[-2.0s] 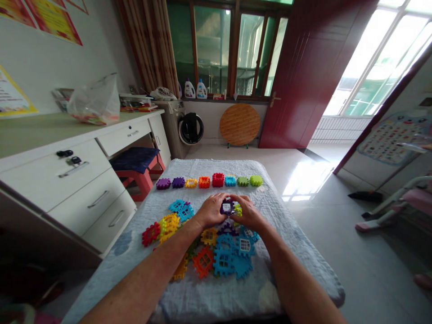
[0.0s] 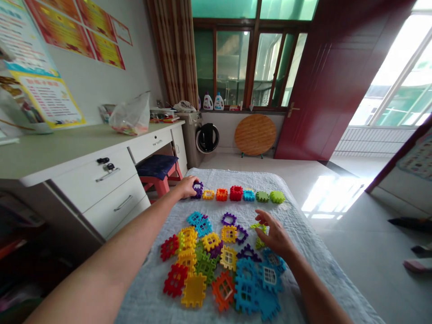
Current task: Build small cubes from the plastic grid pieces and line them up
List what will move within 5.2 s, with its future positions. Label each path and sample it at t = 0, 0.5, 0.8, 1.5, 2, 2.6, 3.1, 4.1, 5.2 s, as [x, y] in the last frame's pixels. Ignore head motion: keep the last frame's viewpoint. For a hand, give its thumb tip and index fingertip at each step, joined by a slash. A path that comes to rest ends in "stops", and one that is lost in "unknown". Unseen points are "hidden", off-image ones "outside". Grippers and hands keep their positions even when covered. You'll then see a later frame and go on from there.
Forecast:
yellow grid piece: [229, 234] [229, 234] [229, 234] [229, 234] [229, 234] [228, 236] [245, 234] [245, 234] [246, 225]
left hand: [194, 193]/[200, 184] [192, 196]/[197, 188] [192, 196]/[198, 187] [197, 195]/[201, 183] [192, 220]/[192, 216] [185, 219]/[187, 217] [183, 220]/[184, 219] [183, 219]/[187, 217] [185, 222]/[187, 219]
right hand: [258, 228]/[255, 212] [259, 230]/[254, 215] [259, 229]/[254, 214] [260, 227]/[256, 214] [252, 231]/[248, 224] [236, 239]/[234, 239] [252, 222]/[249, 219] [215, 249]/[211, 234] [245, 235]/[250, 223]

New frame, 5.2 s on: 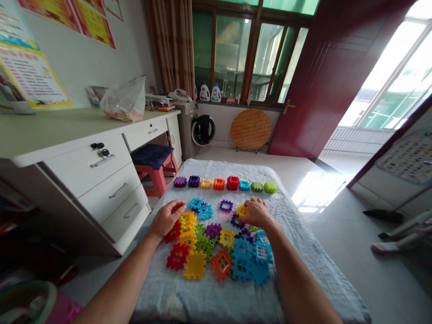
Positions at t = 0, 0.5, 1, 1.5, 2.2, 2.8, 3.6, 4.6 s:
yellow grid piece: [242, 211] [240, 206] [239, 206] [238, 206] [205, 180] stops
right hand: [241, 220]/[245, 210] [236, 212]/[239, 203] [236, 212]/[238, 204] [236, 213]/[239, 205] [203, 188]/[208, 180] [203, 191]/[206, 183] [205, 190]/[205, 180] [234, 202]/[229, 191]

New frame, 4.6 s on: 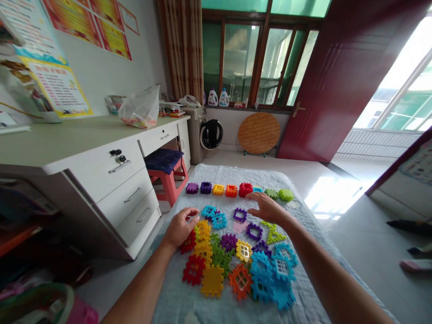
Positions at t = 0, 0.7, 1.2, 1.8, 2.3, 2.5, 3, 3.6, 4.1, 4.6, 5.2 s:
light blue grid piece: [219, 220] [219, 220] [219, 220] [219, 220] [219, 220] [221, 218] [225, 220] [229, 218] [230, 222] [231, 223] [232, 218]
left hand: [198, 216]/[200, 213] [197, 216]/[198, 214] [198, 217]/[198, 213] [200, 217]/[200, 214] [214, 213]/[209, 207] [214, 214]/[210, 204] [226, 229]/[223, 217] [228, 223]/[225, 221] [225, 226]/[228, 222] [227, 213]/[234, 211] [232, 225]/[232, 212]
right hand: [250, 211]/[244, 199] [267, 218]/[265, 213] [278, 213]/[274, 210] [271, 219]/[269, 215] [272, 218]/[269, 215] [275, 214]/[270, 216] [273, 216]/[269, 210] [273, 216]/[270, 212] stops

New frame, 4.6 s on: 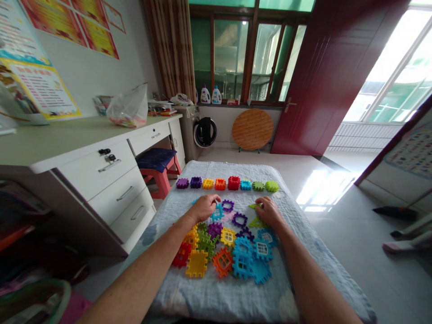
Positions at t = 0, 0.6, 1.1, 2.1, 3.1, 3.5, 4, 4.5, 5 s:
light blue grid piece: [217, 212] [218, 209] [202, 200] [219, 208] [227, 209] [224, 209] [224, 209] [222, 209] [247, 181]
purple open frame piece: [227, 206] [227, 206] [227, 206] [227, 206] [239, 208] stops
left hand: [214, 204]/[220, 203] [219, 215]/[219, 203] [204, 204]/[201, 197] [215, 215]/[225, 198] [223, 215]/[234, 196] [211, 206]/[212, 189] [188, 203]/[189, 200] stops
right hand: [257, 207]/[255, 204] [257, 207]/[255, 205] [257, 207]/[254, 205] [257, 207]/[255, 204] [239, 215]/[237, 201] [244, 213]/[241, 203] [222, 219]/[222, 204] [223, 221]/[224, 206] [250, 188]/[247, 179]

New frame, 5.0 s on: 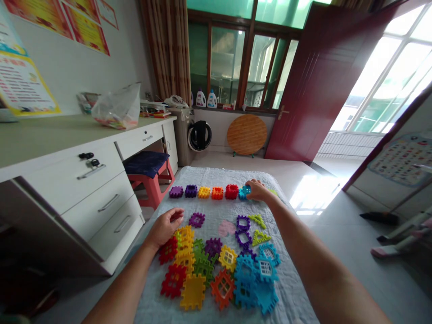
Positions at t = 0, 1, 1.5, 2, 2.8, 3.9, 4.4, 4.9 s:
light blue open frame piece: [269, 254] [269, 254] [269, 254] [269, 254] [265, 252] [256, 233] [264, 240] [267, 230]
orange window grid piece: [223, 288] [223, 288] [223, 288] [223, 288] [223, 288] hidden [220, 240] [213, 239]
bunch of light blue grid pieces: [255, 282] [255, 282] [255, 282] [255, 282] [253, 278] [242, 233] [245, 240] [238, 238]
left hand: [184, 217]/[184, 212] [184, 218]/[184, 212] [185, 218]/[184, 213] [185, 218]/[184, 213] [193, 217]/[192, 209] [231, 237]/[238, 228] [222, 246]/[233, 229] [183, 224]/[182, 220]
right hand: [248, 197]/[246, 187] [244, 201]/[238, 187] [254, 203]/[249, 188] [260, 243]/[259, 232] [267, 274]/[259, 245] [259, 239]/[252, 227] [265, 247]/[257, 231] [265, 237]/[264, 221]

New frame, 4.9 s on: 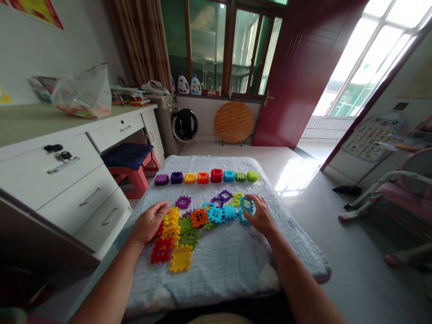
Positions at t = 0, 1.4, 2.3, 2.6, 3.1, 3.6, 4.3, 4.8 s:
light blue open frame piece: [248, 205] [248, 213] [248, 215] [248, 214] [247, 215] [258, 202] [254, 206] [252, 206]
right hand: [245, 210]/[244, 197] [247, 219]/[243, 217] [249, 211]/[246, 207] [249, 216]/[246, 206] [246, 224]/[243, 208] [259, 206]/[260, 191] [256, 211]/[253, 195] [257, 214]/[249, 195]

